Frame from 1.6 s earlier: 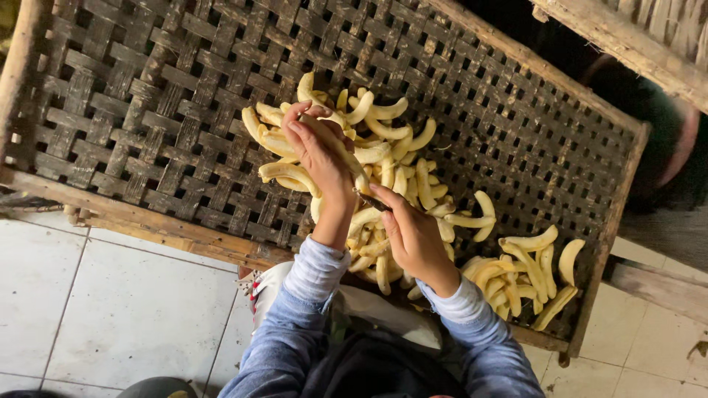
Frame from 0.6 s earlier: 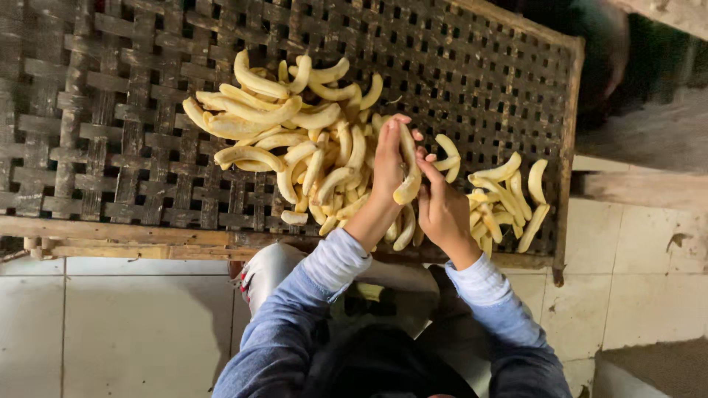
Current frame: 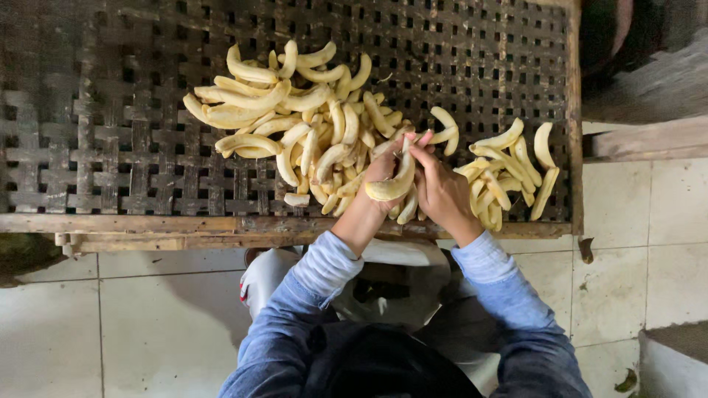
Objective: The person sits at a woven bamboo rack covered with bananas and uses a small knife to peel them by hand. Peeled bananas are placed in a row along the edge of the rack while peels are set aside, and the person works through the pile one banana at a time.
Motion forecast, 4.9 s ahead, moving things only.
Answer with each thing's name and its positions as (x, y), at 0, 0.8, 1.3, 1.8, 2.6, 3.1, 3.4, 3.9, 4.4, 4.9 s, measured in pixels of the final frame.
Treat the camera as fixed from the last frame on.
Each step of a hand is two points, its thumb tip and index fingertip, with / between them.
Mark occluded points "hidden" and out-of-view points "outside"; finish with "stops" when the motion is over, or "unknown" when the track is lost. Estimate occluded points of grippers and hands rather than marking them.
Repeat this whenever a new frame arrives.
small knife with blue handle: hidden (468, 198) (508, 189) (464, 207) (501, 196) (500, 202) (509, 202) (516, 202) (523, 200) (531, 198)
whole peeled banana: (400, 179) (431, 196) (425, 170) (430, 164) (469, 169) (471, 172) (479, 167) (486, 168) (493, 168) (500, 165)
peeled banana slice: (547, 193) (547, 193) (547, 193) (571, 202) (623, 219) (625, 228) (623, 236) (628, 238) (667, 243) (667, 243)
peeled banana slice: (541, 192) (541, 192) (541, 192) (541, 192) (541, 192) (541, 192) (541, 192) (541, 192) (569, 201) (600, 224)
left hand: (402, 133)/(414, 134) (431, 152)/(428, 146) (478, 181)/(487, 146) (480, 164)/(487, 144) (518, 190)/(526, 175) (521, 197)/(530, 185) (532, 199)/(541, 186) (540, 207)/(551, 197) (549, 211)/(562, 201) (556, 211)/(569, 202)
right hand: (419, 173)/(417, 147) (453, 187)/(453, 186) (498, 187)/(520, 159) (577, 153)/(579, 151) (645, 209)/(643, 209) (642, 218)/(638, 215) (636, 234)/(639, 230) (631, 232)/(631, 228) (592, 203)/(599, 203) (629, 217)/(620, 213)

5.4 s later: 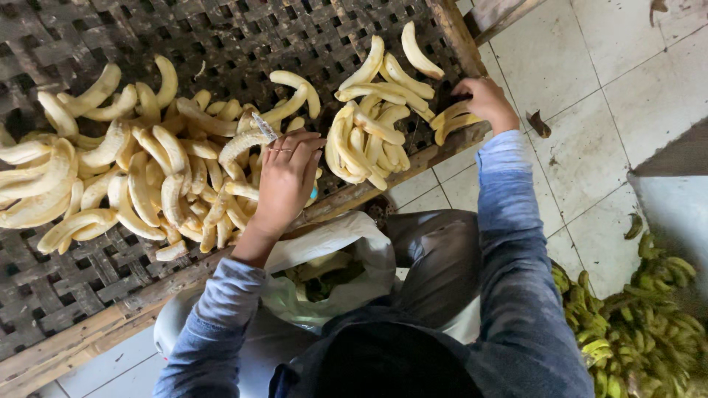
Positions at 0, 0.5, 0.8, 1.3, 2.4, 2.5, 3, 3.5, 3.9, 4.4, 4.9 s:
small knife with blue handle: (284, 156) (283, 150) (273, 141) (276, 134) (277, 135) (275, 137) (267, 135) (265, 133) (271, 131) (270, 134) (280, 143)
whole peeled banana: (237, 147) (235, 140) (222, 132) (223, 122) (224, 122) (222, 123) (212, 124) (210, 123) (215, 120) (214, 122) (226, 130)
peeled banana slice: (451, 113) (456, 79) stops
peeled banana slice: (415, 52) (407, 38) (402, 22) (457, 26) (445, 59) stops
peeled banana slice: hidden hidden hidden (410, 23) (410, 23) (410, 23) (408, 13) (405, 6) (397, 2) (450, 37) (449, 66)
left hand: (316, 154)/(320, 143) (314, 151)/(318, 137) (301, 133)/(303, 118) (294, 124)/(295, 108) (301, 132)/(307, 115) (300, 132)/(305, 114) (294, 129)/(297, 111) (293, 131)/(294, 114) (291, 128)/(295, 113) (294, 129)/(297, 114) (310, 160)/(318, 141)
right hand: (458, 97)/(450, 88) (403, 55)/(414, 23) (404, 37)/(415, 3) (454, 42)/(451, 35) (403, 67)/(420, 46) (396, 75)/(416, 47) (392, 64)/(406, 42) (389, 17)/outside (386, 3)/outside (472, 31)/(467, 28) (449, 54)/(449, 47)

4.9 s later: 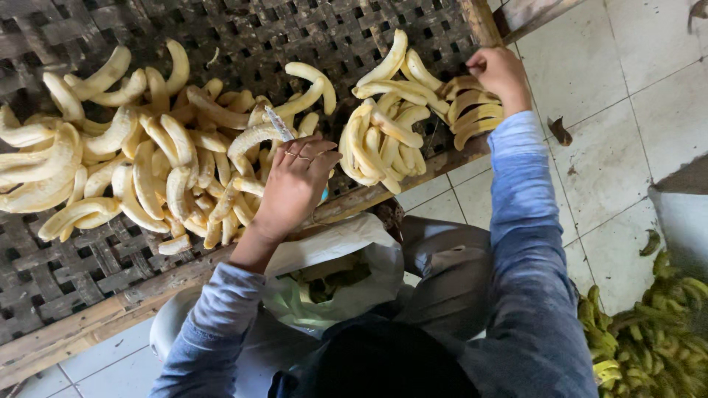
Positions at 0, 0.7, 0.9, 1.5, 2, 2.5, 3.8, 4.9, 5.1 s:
small knife with blue handle: (298, 154) (289, 147) (289, 146) (287, 142) (291, 141) (291, 140) (293, 142) (297, 130) (294, 129)
whole peeled banana: (248, 139) (238, 133) (238, 133) (238, 134) (241, 130) (242, 129) (244, 126) (248, 110) (244, 110)
peeled banana slice: (421, 71) (407, 60) (415, 59) (452, 62) (472, 67) stops
peeled banana slice: hidden hidden hidden (414, 72) (408, 68) (406, 66) (450, 36) stops
peeled banana slice: hidden hidden hidden hidden hidden hidden (415, 94) (437, 22) (435, 16)
left hand: (325, 170)/(334, 153) (317, 165)/(326, 149) (317, 163)/(326, 148) (323, 163)/(331, 149) (323, 161)/(332, 146) (324, 158)/(333, 145) (323, 159)/(333, 143) (310, 145)/(323, 127) (304, 144)/(316, 124)
right hand: (466, 66)/(467, 60) (409, 77)/(410, 39) (409, 65)/(411, 38) (447, 52)/(455, 45) (399, 77)/(404, 66) (401, 75)/(404, 57) (398, 97)/(393, 78) outside (461, 9)/(459, 1)

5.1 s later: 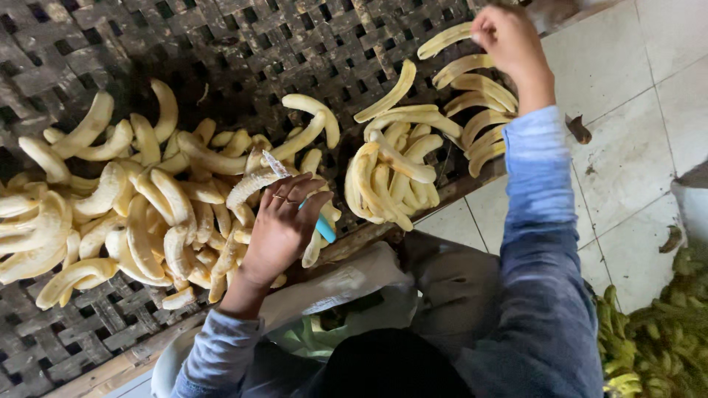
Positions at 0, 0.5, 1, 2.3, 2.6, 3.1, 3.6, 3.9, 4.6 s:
small knife with blue handle: (302, 199) (294, 207) (287, 207) (298, 219) (300, 216) (303, 210) (305, 204) (306, 199) (301, 195)
whole peeled banana: (248, 186) (236, 195) (230, 197) (242, 211) (243, 208) (246, 201) (250, 195) (252, 189) (245, 185)
peeled banana slice: (485, 86) (485, 86) hidden (478, 86) (469, 99) (476, 96) stops
peeled banana slice: (461, 66) (461, 66) (461, 66) (461, 66) (461, 66) (455, 77) (470, 79) stops
peeled banana slice: (446, 39) (456, 32) (456, 32) (456, 32) (456, 32) (456, 32) (447, 38) (452, 59) (452, 65)
peeled banana slice: (392, 95) (392, 95) (392, 95) (392, 95) (392, 95) (392, 95) (392, 95) (392, 95) (376, 102)
peeled banana slice: hidden (398, 111) (421, 85) (340, 37) stops
peeled banana slice: (407, 117) (393, 122) (392, 108) (357, 96) stops
left hand: (313, 213)/(325, 193) (308, 220)/(320, 202) (305, 222)/(316, 203) (320, 235)/(337, 220) (325, 234)/(339, 220) (326, 229)/(341, 214) (326, 232)/(342, 213) (322, 223)/(338, 204) (314, 210)/(329, 192)
right hand: (476, 35)/(474, 27) (443, 125)/(434, 105) (436, 102)/(440, 82) (488, 83)/(495, 71) (467, 88)/(466, 80) (455, 56)/(456, 47) (461, 30)/(456, 18) (453, 42)/(449, 39) (391, 106)/(385, 88)

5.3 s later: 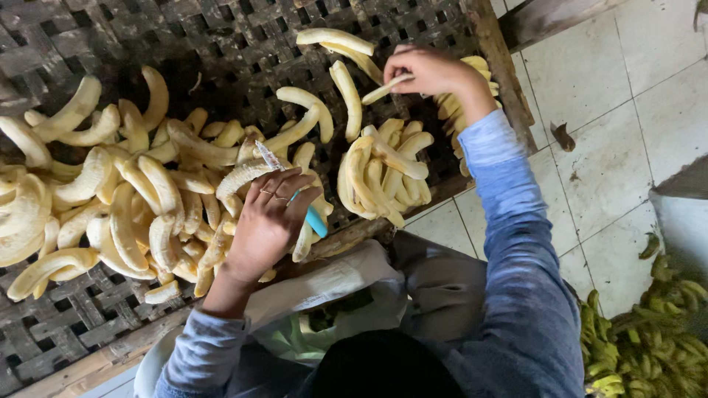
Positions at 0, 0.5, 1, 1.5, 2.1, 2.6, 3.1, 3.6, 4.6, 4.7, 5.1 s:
peeled banana slice: (386, 88) (423, 52) (443, 59) (444, 46) stops
peeled banana slice: (335, 38) (335, 38) (335, 38) (335, 38) (354, 17) (436, 34) (424, 46) (440, 30) stops
peeled banana slice: (361, 60) (361, 60) (361, 60) (361, 60) (361, 60) (361, 60) (361, 60) (355, 57) (429, 16) stops
left hand: (299, 209)/(314, 188) (301, 213)/(316, 192) (306, 211)/(319, 191) (314, 206)/(324, 187) (288, 195)/(302, 176) (289, 194)/(300, 172) (285, 190)/(298, 171) (286, 188)/(298, 170) (291, 188)/(303, 169) stops
right hand: (393, 93)/(392, 83) (435, 45)/(439, 31) (465, 42)/(467, 37) (374, 23)/(375, 8) (353, 22)/(356, 10) (459, 16)/(452, 12) (416, 39)/(418, 33) (358, 65)/(368, 44) (446, 1)/outside outside (348, 86)/(350, 48)

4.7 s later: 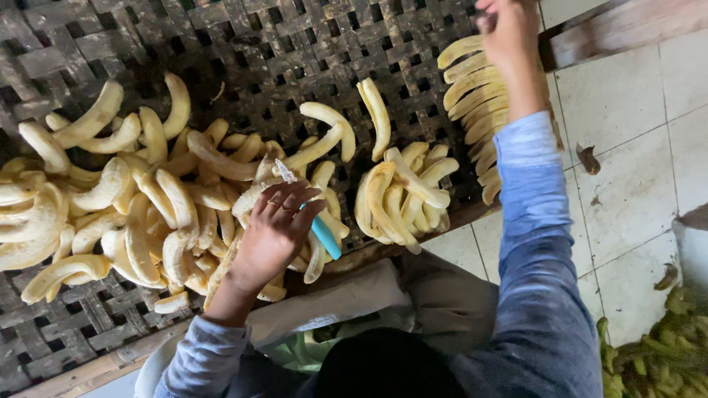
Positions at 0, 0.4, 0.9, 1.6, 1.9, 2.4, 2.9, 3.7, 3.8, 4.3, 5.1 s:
small knife with blue handle: (310, 211) (311, 211) (314, 205) (316, 204) (317, 204) (317, 204) (319, 204) (306, 232) (309, 235) (316, 231) (316, 225)
whole peeled banana: (250, 198) (252, 197) (258, 191) (262, 189) (263, 189) (263, 189) (264, 189) (246, 214) (249, 217) (253, 215) (255, 207)
peeled banana slice: (376, 115) (380, 114) (414, 52) (468, 20) (466, 20) (477, 39) stops
peeled banana slice: hidden hidden (449, 14) (506, 3) outside (459, 22) (466, 1) outside outside outside hidden
peeled banana slice: (417, 182) (417, 182) (417, 182) (417, 182) (417, 182) (417, 182) (417, 182) (417, 182) (417, 182) (442, 190) (466, 149)
left hand: (304, 219)/(319, 202) (304, 217)/(319, 201) (310, 221)/(328, 199) (310, 218)/(326, 199) (312, 217)/(327, 197) (312, 215)/(327, 197) (313, 216)/(329, 198) (315, 239)/(328, 219) (316, 241)/(328, 222) (311, 234)/(329, 213) (310, 236)/(324, 219)
right hand: (476, 16)/(478, 1) (371, 106)/(376, 67) (428, 33)/(437, 24) (497, 20)/(504, 5) (472, 10)/(463, 8) (450, 37)/(453, 32) (454, 17)/(453, 9) (42, 88)/(41, 54) (160, 40)/(187, 30) (422, 181)/(423, 154) (452, 154)/(449, 145)

